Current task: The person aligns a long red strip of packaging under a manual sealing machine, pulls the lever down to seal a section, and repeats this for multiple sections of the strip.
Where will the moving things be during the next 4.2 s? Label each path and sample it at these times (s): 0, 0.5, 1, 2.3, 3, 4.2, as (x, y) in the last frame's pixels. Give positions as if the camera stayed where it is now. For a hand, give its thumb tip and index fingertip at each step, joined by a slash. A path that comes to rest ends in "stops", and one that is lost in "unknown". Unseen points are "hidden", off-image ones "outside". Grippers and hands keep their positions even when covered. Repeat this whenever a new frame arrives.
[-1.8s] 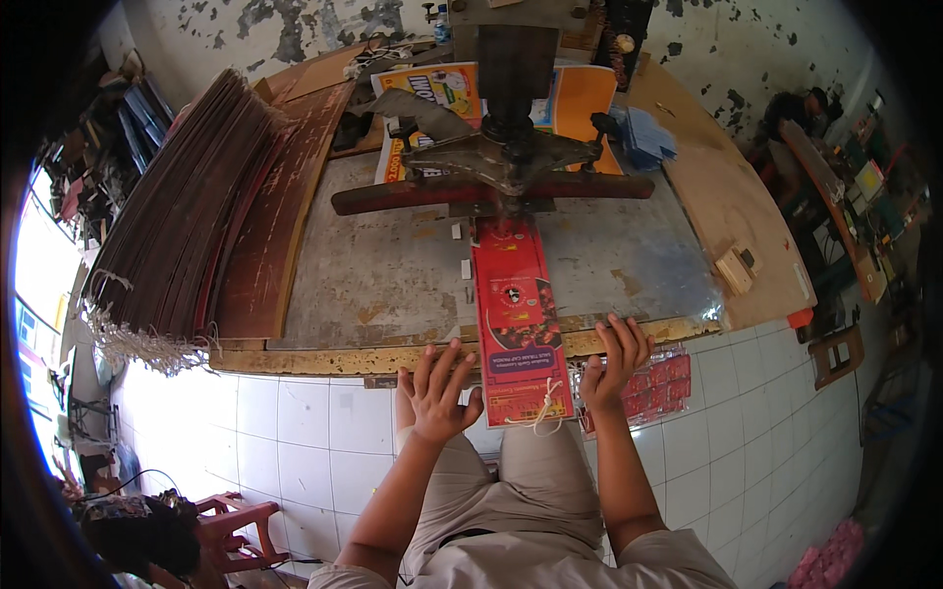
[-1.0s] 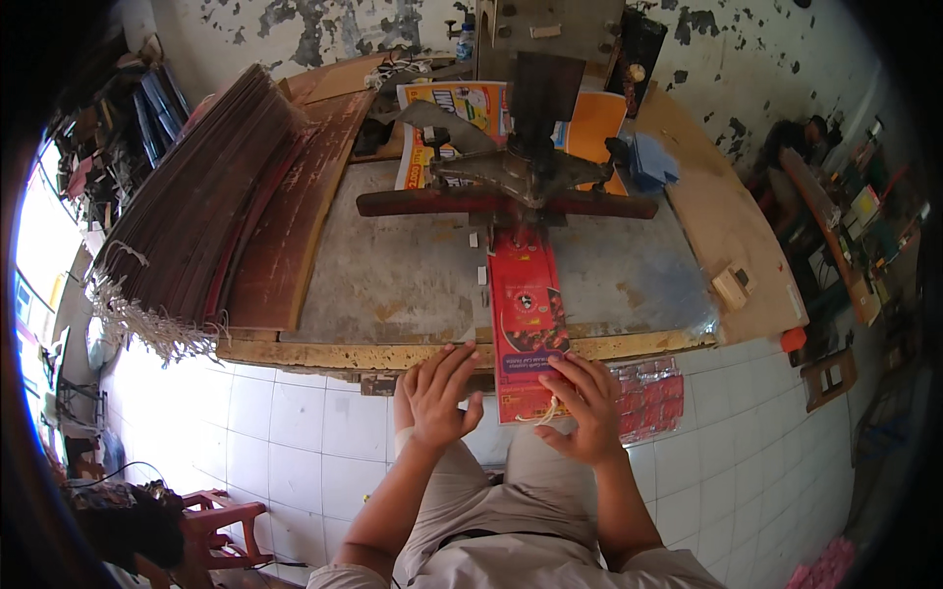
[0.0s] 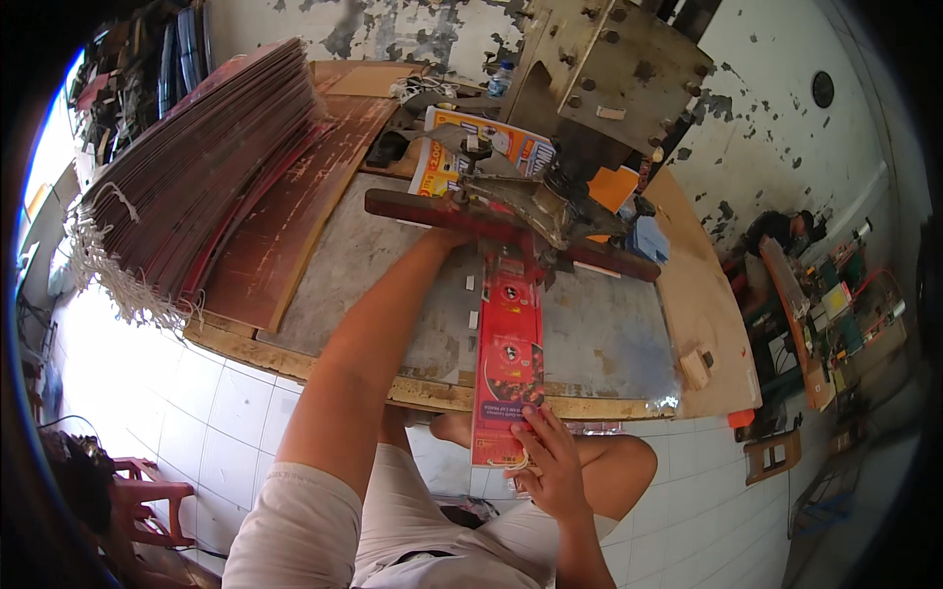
long red packaging strip with string loop: (511, 327) (516, 320) (513, 308) (510, 313) stops
left hand: (483, 229)/(486, 216) (486, 226)/(489, 212) (482, 228)/(484, 212) (477, 388)/(479, 345) (478, 388)/(482, 346) (474, 403)/(484, 363)
right hand: (499, 476)/(513, 427) (510, 452)/(523, 404) (514, 413)/(522, 370) (505, 390)/(516, 351) (506, 390)/(517, 351) (605, 373)/(618, 350)

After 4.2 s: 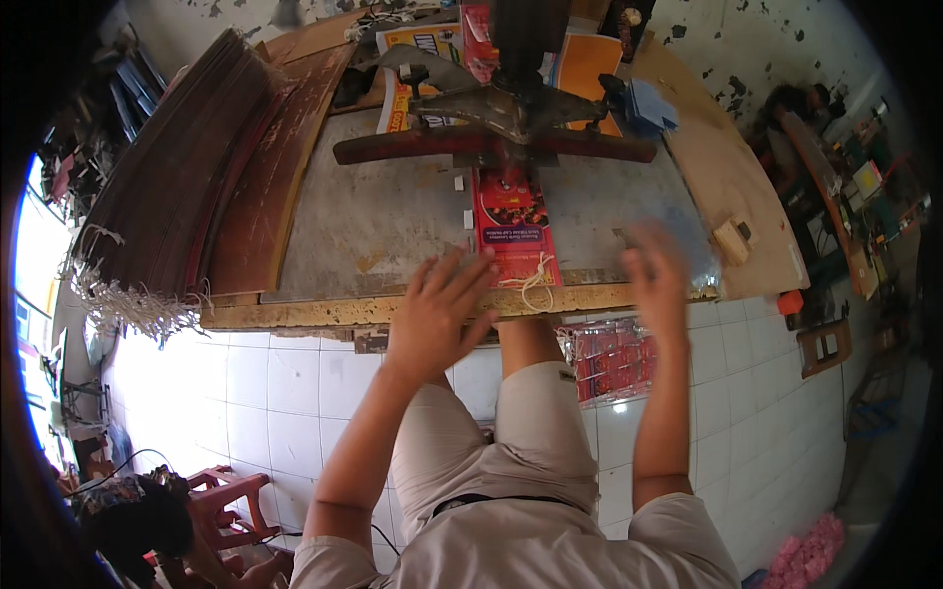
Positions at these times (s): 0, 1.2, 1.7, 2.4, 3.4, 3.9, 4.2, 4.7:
small clear plastic piece: hidden hidden hidden hidden (666, 245) (651, 240) (644, 248) (680, 238)
left hand: (491, 312)/(492, 266) (486, 326)/(486, 283) stops
right hand: (632, 256)/(643, 229) (657, 254)/(665, 236) (664, 236)/(672, 236) (658, 243)/(676, 224) (655, 245)/(661, 224) (649, 240)/(655, 229) (649, 241)/(656, 237) (682, 217)/(683, 215)

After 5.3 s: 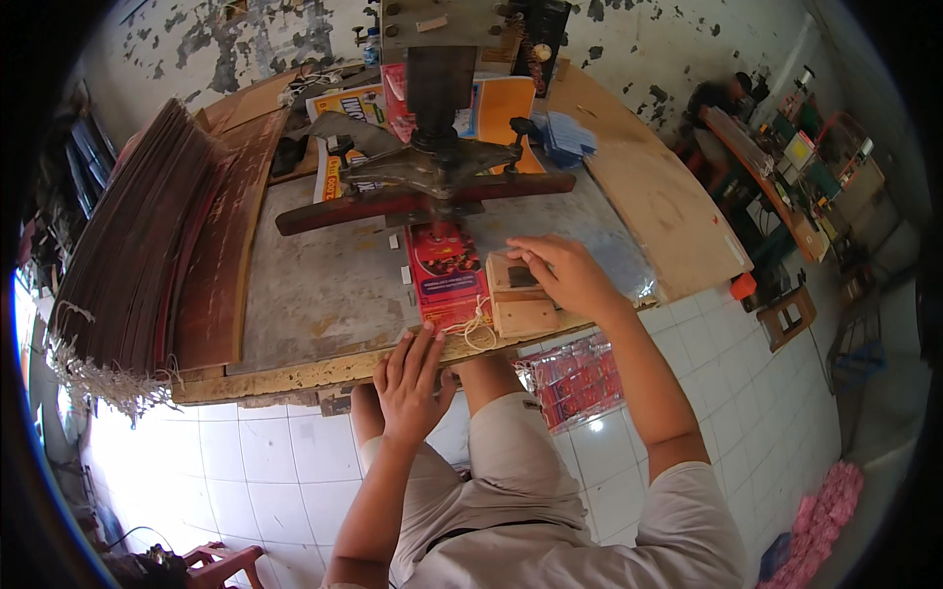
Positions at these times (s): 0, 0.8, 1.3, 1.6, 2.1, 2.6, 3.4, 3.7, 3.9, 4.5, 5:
wooden block with dark metal plate: (522, 293) (522, 293) (522, 293) (522, 293) (522, 293) (537, 286) (447, 276) (443, 252) stops
left hand: (440, 371)/(437, 333) (439, 371)/(437, 334) (438, 371)/(436, 335) (438, 371)/(436, 335) (446, 376)/(436, 335) (499, 367)/(486, 315) (505, 365)/(488, 325) stops
right hand: (526, 258)/(512, 241) (523, 297)/(514, 247) (522, 295)/(508, 251) (522, 294)/(509, 253) (544, 318)/(549, 284) (539, 340)/(541, 307) (466, 320)/(458, 287) (450, 280)/(445, 250) (453, 284)/(447, 254) stops

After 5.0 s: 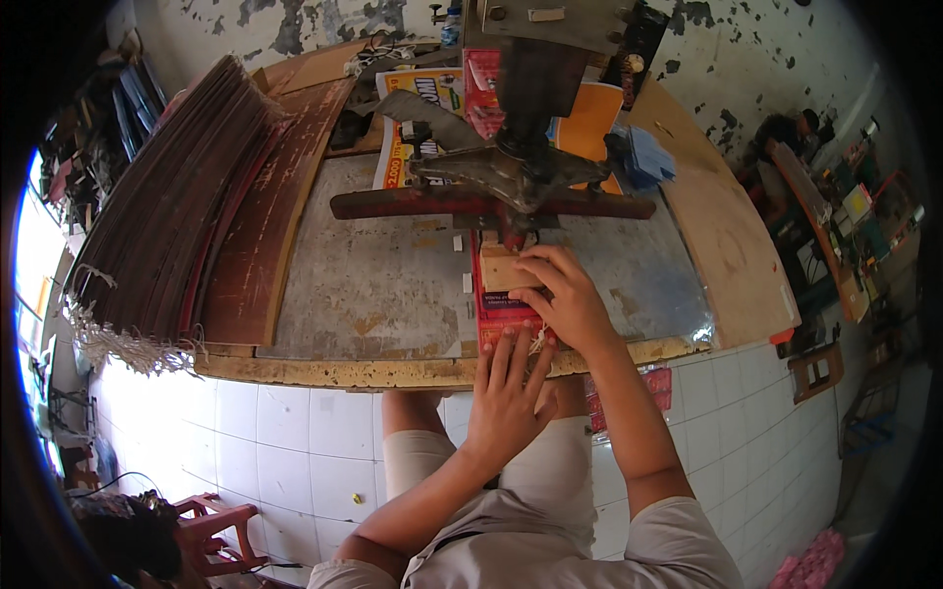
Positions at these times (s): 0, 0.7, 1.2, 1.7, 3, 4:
long red packaging strip with string loop: (497, 239) (497, 239) (497, 239) (497, 239) (512, 281) (556, 251)
wooden block with dark metal plate: (508, 267) (614, 316) (736, 284) stops
left hand: (551, 391)/(548, 342) (468, 401)/(455, 371) (454, 390)/(436, 367) (451, 392)/(433, 371) (452, 388)/(439, 366) (460, 382)/(452, 353)
right hand: (515, 296)/(520, 266) (625, 361)/(635, 336) (725, 302)/(735, 291) (592, 370)/(595, 336) (524, 365)/(534, 329) (613, 367)/(609, 325)

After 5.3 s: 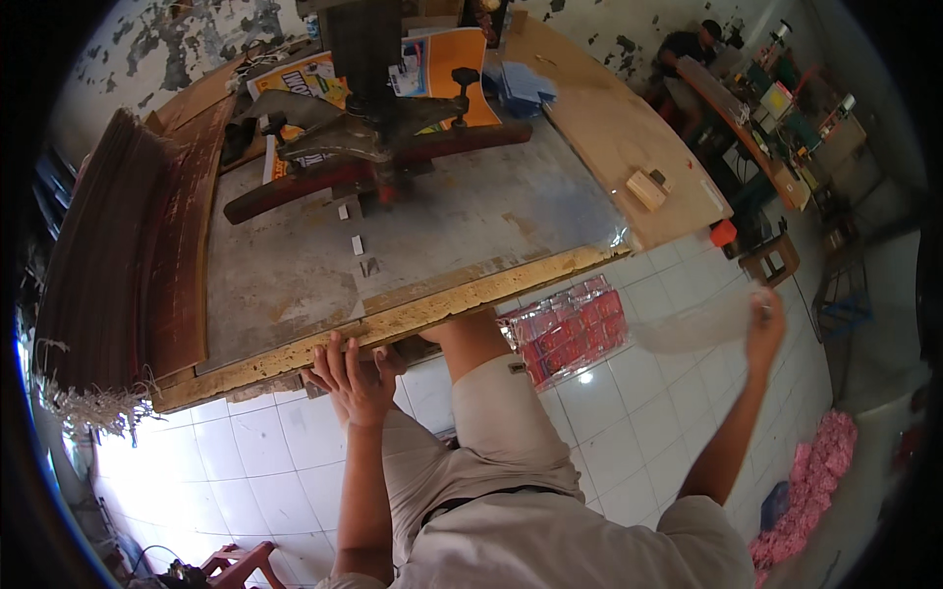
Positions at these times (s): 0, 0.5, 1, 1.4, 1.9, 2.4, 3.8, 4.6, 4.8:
long red packaging strip with string loop: hidden hidden hidden (60, 219) (56, 306) (369, 359) (438, 328) stops
left hand: (375, 352)/(350, 336) (355, 364)/(335, 342) unknown
right hand: (759, 302)/(764, 293) (505, 376)/(502, 368) (520, 406)/(517, 403) (526, 393)/(524, 385) (405, 393)/(377, 373) (503, 408)/(473, 357) (448, 286)/(443, 246) stops

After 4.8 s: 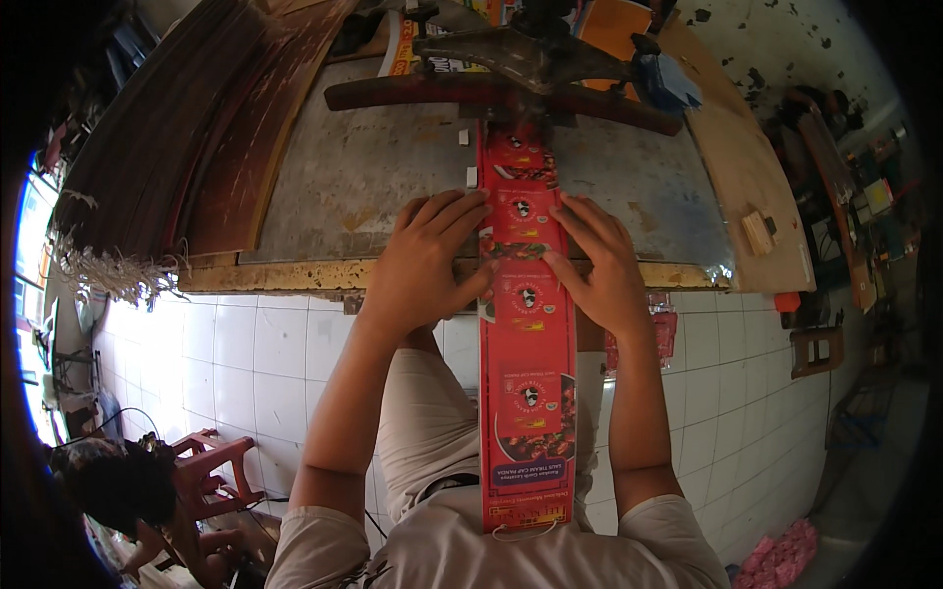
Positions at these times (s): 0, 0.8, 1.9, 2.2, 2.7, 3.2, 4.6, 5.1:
wooden block with dark metal plate: (759, 231) (759, 231) (742, 218) (604, 236) (608, 230) stops
small clear plastic piece: hidden hidden hidden hidden hidden (683, 231) (614, 209) (615, 211)
left hand: (486, 263)/(485, 208) (490, 265)/(485, 209) (464, 290)/(479, 252) (458, 288)/(472, 254) unknown
right hand: (547, 257)/(556, 211) (549, 256)/(557, 210) (737, 240)/(745, 219) (613, 290)/(614, 260) (683, 234)/(690, 219) (680, 232)/(685, 234) (630, 204)/(612, 193) (610, 228)/(602, 189)

